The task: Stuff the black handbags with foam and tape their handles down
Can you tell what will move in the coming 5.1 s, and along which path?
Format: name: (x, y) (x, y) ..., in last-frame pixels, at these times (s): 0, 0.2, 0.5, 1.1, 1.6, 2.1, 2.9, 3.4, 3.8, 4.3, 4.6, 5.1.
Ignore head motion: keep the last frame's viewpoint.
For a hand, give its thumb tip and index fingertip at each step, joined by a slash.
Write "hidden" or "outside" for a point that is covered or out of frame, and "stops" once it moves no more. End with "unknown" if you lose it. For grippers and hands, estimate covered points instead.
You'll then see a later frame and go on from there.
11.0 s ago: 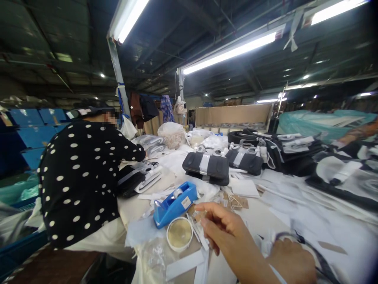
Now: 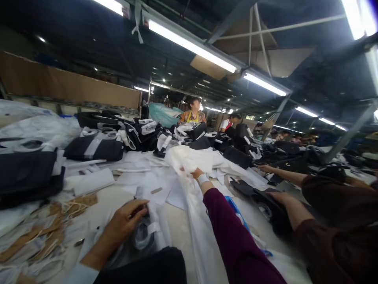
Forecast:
bundle of white foam strips: hidden (195, 202) (203, 224) (203, 224) (203, 224) (203, 224) (198, 217) (197, 215) (198, 215) (195, 217) (195, 219) (196, 215)
left hand: (146, 211)/(149, 203) (147, 212)/(150, 206) (145, 208)/(149, 203) (139, 207)/(149, 201) (209, 189)/(217, 184) (178, 164)/(182, 158) (190, 183)/(188, 180) (191, 186)/(190, 185) (190, 187)/(188, 185) (189, 188)/(187, 186) (189, 188)/(187, 185) (189, 181)/(187, 182)

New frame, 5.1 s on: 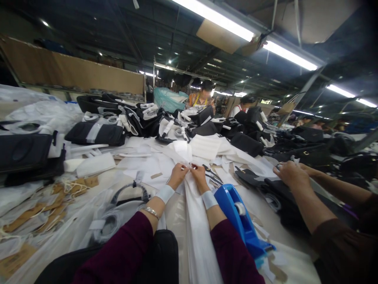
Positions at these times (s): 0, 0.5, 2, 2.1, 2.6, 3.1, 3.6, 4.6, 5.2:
left hand: (189, 167)/(188, 168) (189, 163)/(189, 166) (188, 163)/(193, 158) (188, 164)/(188, 154) (174, 164)/(175, 158) (191, 166)/(190, 167) (191, 167)/(188, 165) (182, 165)/(182, 166) (185, 165)/(184, 164)
right hand: (189, 165)/(189, 165) (191, 163)/(192, 165) (183, 167)/(183, 167) (183, 167)/(183, 169) (189, 162)/(187, 165) (188, 163)/(187, 166) (194, 167)/(190, 164) (194, 168)/(193, 169) (189, 173)/(184, 169)

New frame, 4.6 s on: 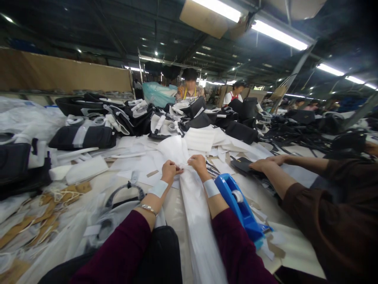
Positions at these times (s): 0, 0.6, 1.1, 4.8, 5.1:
right hand: (190, 162)/(188, 163) (184, 167)/(179, 164) (158, 208)/(148, 214) unknown

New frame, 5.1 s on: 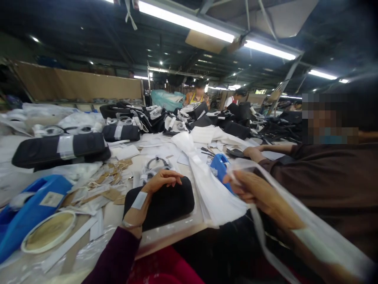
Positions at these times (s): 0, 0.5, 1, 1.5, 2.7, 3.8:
single white foam strip: (248, 193) (199, 209) (197, 200) (187, 199) (185, 195) (201, 193)
left hand: (177, 180)/(183, 177) (176, 176)/(180, 171) (168, 166)/(176, 173) (171, 170)/(176, 168) (165, 165)/(165, 161) (166, 169)/(164, 167)
right hand: (220, 168)/(216, 178) (183, 187)/(184, 200) (192, 190)/(189, 213) (174, 184)/(178, 185) (184, 197)/(181, 195) (200, 182)/(200, 184)

